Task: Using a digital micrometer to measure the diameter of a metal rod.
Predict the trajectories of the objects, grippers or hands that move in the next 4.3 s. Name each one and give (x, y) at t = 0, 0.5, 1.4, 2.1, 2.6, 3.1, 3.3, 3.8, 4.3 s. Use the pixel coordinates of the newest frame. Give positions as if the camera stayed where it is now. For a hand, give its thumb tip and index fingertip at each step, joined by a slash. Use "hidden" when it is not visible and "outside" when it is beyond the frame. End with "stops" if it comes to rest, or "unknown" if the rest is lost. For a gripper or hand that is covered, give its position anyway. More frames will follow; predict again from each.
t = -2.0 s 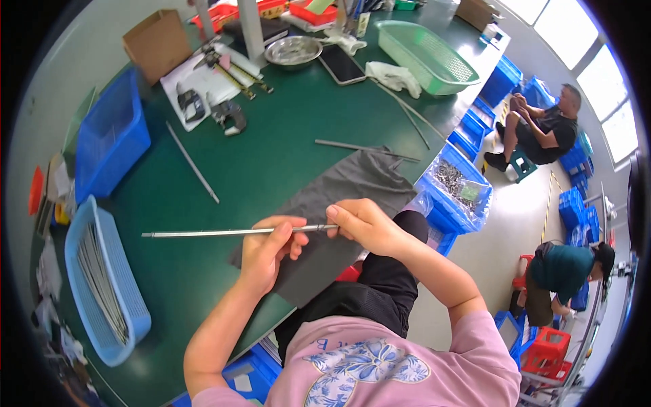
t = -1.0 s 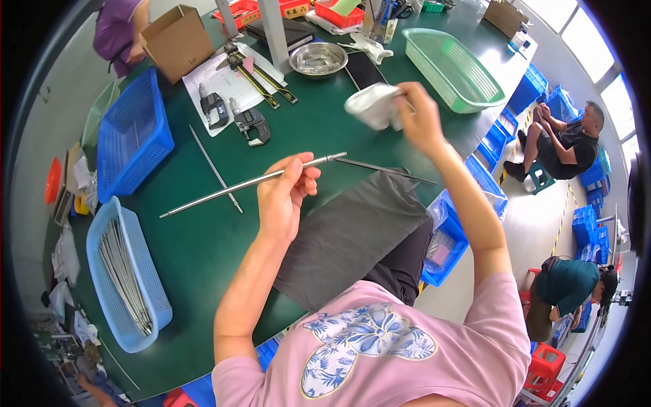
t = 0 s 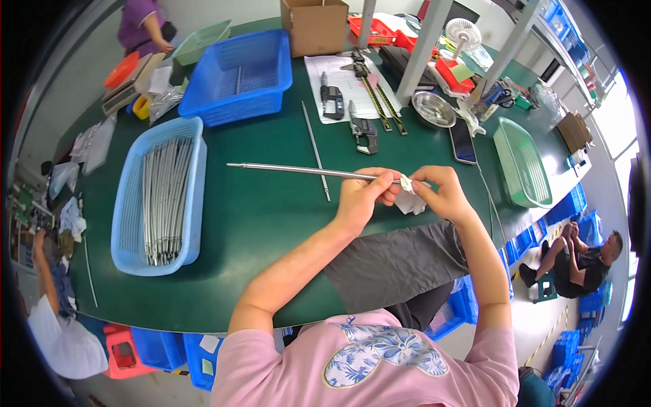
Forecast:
long steel rod: (320, 172) (300, 143) (264, 117) (394, 166) (409, 184) stops
white cotton glove: (409, 197) (415, 161) (434, 160) stops
digital micrometer: (362, 131) (362, 131) (374, 141) (499, 232) (508, 245) (506, 239) stops
left hand: (389, 173)/(398, 176) (360, 140)/(369, 143) (308, 112)/(329, 122) (418, 190)/(419, 211) (428, 200)/(428, 224) (428, 203)/(425, 227) stops
right hand: (414, 184)/(411, 182) (421, 141)/(419, 151) (371, 127)/(378, 143) (510, 231)/(491, 194) (526, 235)/(483, 232) (522, 225)/(483, 230) (527, 228)/(482, 229) (527, 231)/(480, 231) (518, 221)/(470, 224)

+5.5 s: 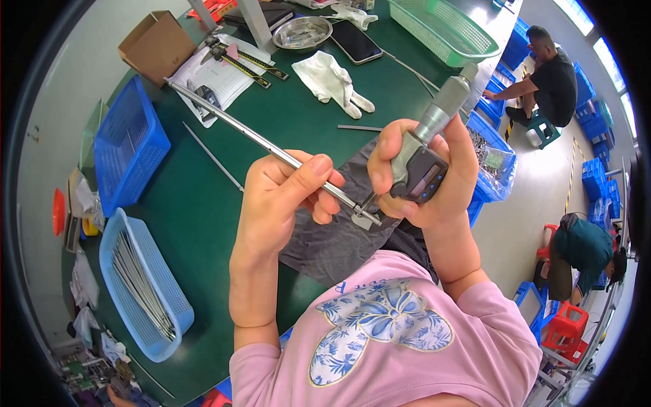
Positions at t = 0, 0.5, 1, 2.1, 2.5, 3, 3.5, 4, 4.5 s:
long steel rod: (275, 150) (275, 149) (277, 154) (276, 156) (276, 157) (279, 154) (294, 171) (313, 179) (289, 140)
digital micrometer: (420, 160) (417, 160) (414, 162) (412, 161) (411, 161) (408, 157) (414, 111) (427, 118) (425, 131)
left hand: (321, 157)/(336, 180) (321, 157)/(335, 179) (309, 157)/(326, 181) (304, 159)/(321, 182) (304, 160)/(322, 183) (303, 158)/(319, 180) (296, 215)/(291, 242) (206, 187)/(280, 224) (273, 173)/(274, 121)
right hand: (458, 98)/(386, 146) (469, 100)/(381, 147) (459, 101)/(372, 153) (444, 103)/(364, 146) (450, 105)/(372, 148) (451, 103)/(364, 147) (400, 102)/(390, 93) (403, 111)/(406, 98) (405, 116)/(409, 111)

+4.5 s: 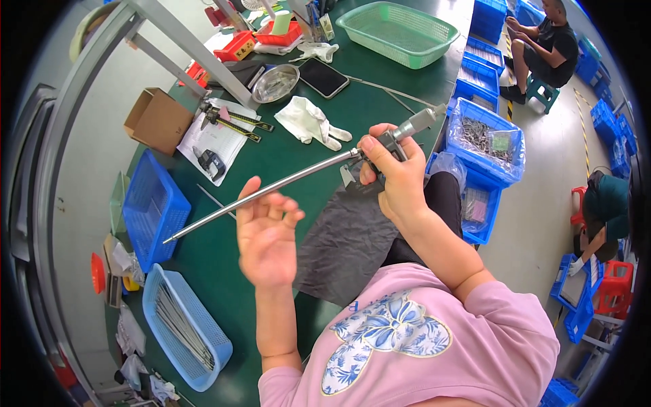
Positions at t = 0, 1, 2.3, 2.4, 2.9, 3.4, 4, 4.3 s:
long steel rod: (271, 188) (273, 213) (276, 211) stops
digital micrometer: (390, 146) (402, 172) (390, 183) (392, 183) (376, 186) (384, 184) (374, 186) (379, 184)
left hand: (260, 219)/(254, 176) (307, 215)/(311, 220) (313, 217)/(314, 224) (313, 216)/(313, 223) (308, 217)/(309, 223) stops
right hand: (365, 139)/(371, 132) (422, 99)/(359, 171) (421, 106)/(346, 191) (418, 105)/(344, 189) (404, 112)/(334, 191) (395, 117)/(335, 185) (391, 122)/(332, 191) (391, 120)/(332, 187)

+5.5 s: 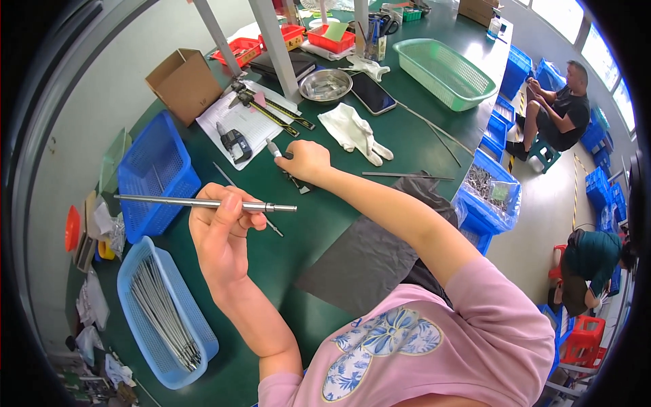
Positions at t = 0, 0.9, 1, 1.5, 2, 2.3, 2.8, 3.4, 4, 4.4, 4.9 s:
long steel rod: (206, 202) (221, 188) (222, 190) (224, 191) (231, 194) (246, 194) (228, 192) (210, 185) (170, 201) (173, 199) (247, 193)
white cotton glove: (353, 131) (329, 205) (336, 212) (335, 220) (345, 219) (350, 216) (351, 219) (340, 199) (357, 123) stops
digital micrometer: (288, 167) (294, 160) (294, 160) (294, 160) (294, 160) (294, 160) (294, 160) (294, 160) (300, 158) (312, 167) (384, 153)
left hand: (227, 194)/(236, 203) (275, 173)/(272, 178) (282, 174)/(277, 178) (289, 179)/(283, 182) (300, 184)/(291, 188) (294, 188)/(284, 190) (306, 189)/(295, 189) (286, 175)/(278, 178) (224, 170)/(222, 177) (234, 172)/(229, 178) (291, 199)/(282, 201)
right hand: (278, 162)/(292, 164) (325, 174)/(322, 169) (319, 184)/(320, 175) (320, 188)/(326, 185) (324, 180)/(337, 181) (339, 176)/(339, 178) (333, 197)/(335, 183) (321, 178)/(332, 161) (302, 170)/(310, 146) (300, 162)/(315, 168) (399, 126)/(357, 133)

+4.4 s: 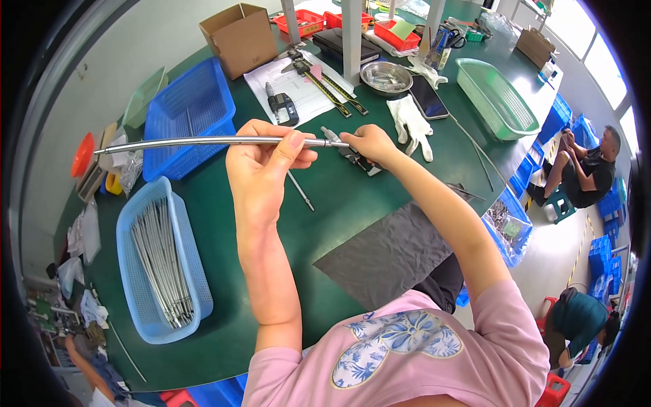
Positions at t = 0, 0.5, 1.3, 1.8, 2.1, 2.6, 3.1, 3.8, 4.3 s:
long steel rod: (222, 139) (315, 152) (350, 165) stops
digital micrometer: (352, 153) (440, 156) (463, 185) (463, 185) (463, 184) (461, 184) (450, 181) stops
left hand: (299, 130)/(290, 134) (357, 171)/(345, 171) (391, 194)/(375, 188) (396, 195)/(379, 188) (396, 194)/(380, 189) (394, 194)/(378, 188) (386, 188)/(372, 187) (386, 187)/(374, 188) (382, 188)/(370, 185)
right hand: (344, 143)/(357, 153) (462, 136)/(425, 130) (504, 138)/(448, 164) (510, 141)/(447, 168) (508, 137)/(447, 166) (510, 140)/(446, 166) (498, 136)/(430, 163) (491, 138)/(433, 160) (496, 138)/(424, 159)

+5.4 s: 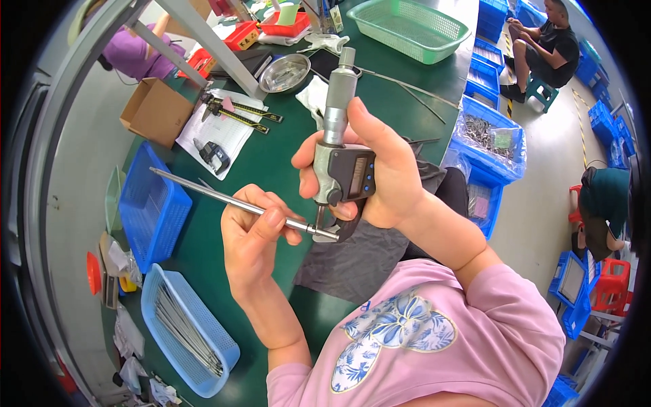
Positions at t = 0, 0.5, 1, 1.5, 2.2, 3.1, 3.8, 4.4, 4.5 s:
long steel rod: (244, 205) (232, 199) (312, 217) (369, 243) (366, 239) (373, 236) stops
digital micrometer: (341, 162) (298, 147) (306, 149) stops
small flat metal file: (423, 104) (423, 104) (423, 104) (423, 104) (407, 89) (422, 211) (420, 209) (417, 203) (420, 209)
left hand: (276, 209)/(271, 209) (255, 193)/(259, 199) (332, 209)/(335, 210) (405, 254)/(406, 253) (404, 218)/(404, 210) stops
right hand: (363, 90)/(297, 157) (287, 144)/(298, 149) (320, 148)/(333, 155) (426, 213)/(425, 226) (418, 94)/(423, 91) (429, 231)/(423, 233) (426, 229)/(422, 235) (427, 225)/(423, 231) (428, 231)/(424, 236)

